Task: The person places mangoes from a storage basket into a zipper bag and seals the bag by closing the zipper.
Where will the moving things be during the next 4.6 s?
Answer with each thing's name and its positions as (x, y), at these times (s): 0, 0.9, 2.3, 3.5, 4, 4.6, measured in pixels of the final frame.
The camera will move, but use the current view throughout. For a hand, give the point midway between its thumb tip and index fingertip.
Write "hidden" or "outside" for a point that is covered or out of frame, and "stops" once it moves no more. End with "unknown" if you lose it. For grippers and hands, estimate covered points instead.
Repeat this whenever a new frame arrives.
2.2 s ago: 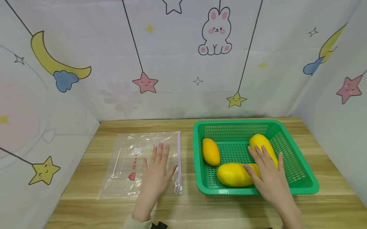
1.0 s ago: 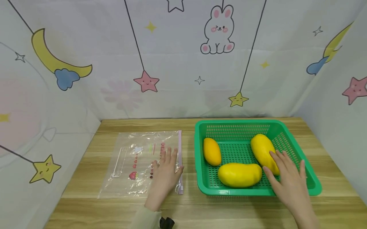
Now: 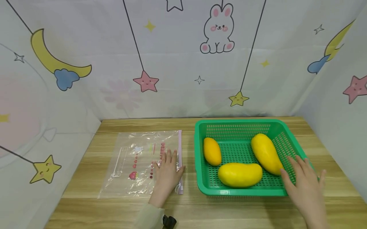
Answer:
clear plastic zipper bag: (144, 163) (144, 164) (145, 162) (151, 162) (154, 162) (155, 161)
left hand: (177, 157) (177, 159) (170, 160) (170, 159) stops
right hand: (280, 161) (296, 163) (296, 164) (256, 148) (223, 148) (191, 157)

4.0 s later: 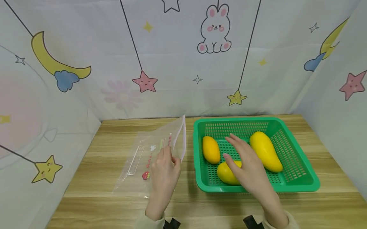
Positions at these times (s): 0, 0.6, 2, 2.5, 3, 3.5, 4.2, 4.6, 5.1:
clear plastic zipper bag: (153, 160) (154, 159) (163, 158) (166, 159) (166, 158) (166, 161) (163, 162) stops
left hand: (169, 157) (170, 155) (156, 146) (151, 142) (148, 139) (158, 143) (163, 149) (164, 149) (166, 150)
right hand: (221, 145) (190, 155) (190, 153) (195, 150) (200, 148) (194, 151) (203, 143) (204, 150) (202, 149)

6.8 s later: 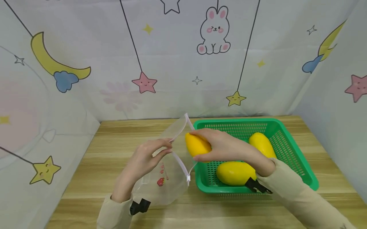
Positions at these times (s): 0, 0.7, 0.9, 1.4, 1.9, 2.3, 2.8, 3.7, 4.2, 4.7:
small orange mango: (198, 146) (190, 150) (191, 150) (165, 172) stops
large yellow mango: (237, 174) (237, 174) (237, 174) (237, 174) (237, 174) (237, 174) (237, 173) (235, 169) (233, 159) (228, 151)
right hand: (189, 144) (180, 148) (181, 148) (185, 147) (216, 149) (223, 164) (224, 172) (224, 166) (221, 157) (216, 147)

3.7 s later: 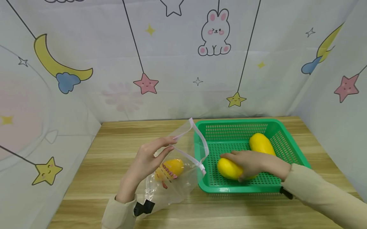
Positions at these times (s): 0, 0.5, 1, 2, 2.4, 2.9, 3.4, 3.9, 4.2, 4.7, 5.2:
large yellow mango: (237, 169) (234, 159) (230, 150) (201, 133) (197, 141) (190, 155) (185, 164) (178, 174) stops
right hand: (225, 166) (223, 157) (218, 147) (197, 130) (193, 136) (191, 147) (190, 152) (189, 155) (195, 149) (216, 143) (231, 142)

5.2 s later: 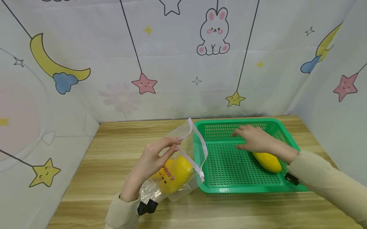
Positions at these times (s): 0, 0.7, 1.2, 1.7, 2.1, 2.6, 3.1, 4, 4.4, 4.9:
large yellow mango: (265, 154) (265, 154) (264, 154) (264, 154) (264, 153) (263, 154) (254, 154) (238, 144) (230, 136) (218, 128)
right hand: (230, 142) (242, 142) (248, 143) (246, 145) (247, 146) (244, 147) (237, 146) (227, 136) (221, 128) (213, 119)

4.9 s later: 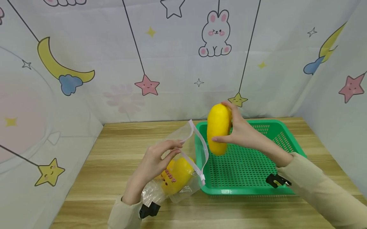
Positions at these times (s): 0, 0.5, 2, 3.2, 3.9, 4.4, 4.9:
large yellow mango: (218, 129) (205, 133) (190, 149) (176, 153) stops
left hand: (178, 150) (178, 150) (181, 149) (182, 150) (185, 151) (190, 157) (196, 177)
right hand: (214, 120) (204, 124) (199, 143) (190, 126) (188, 128) (189, 127) (191, 127)

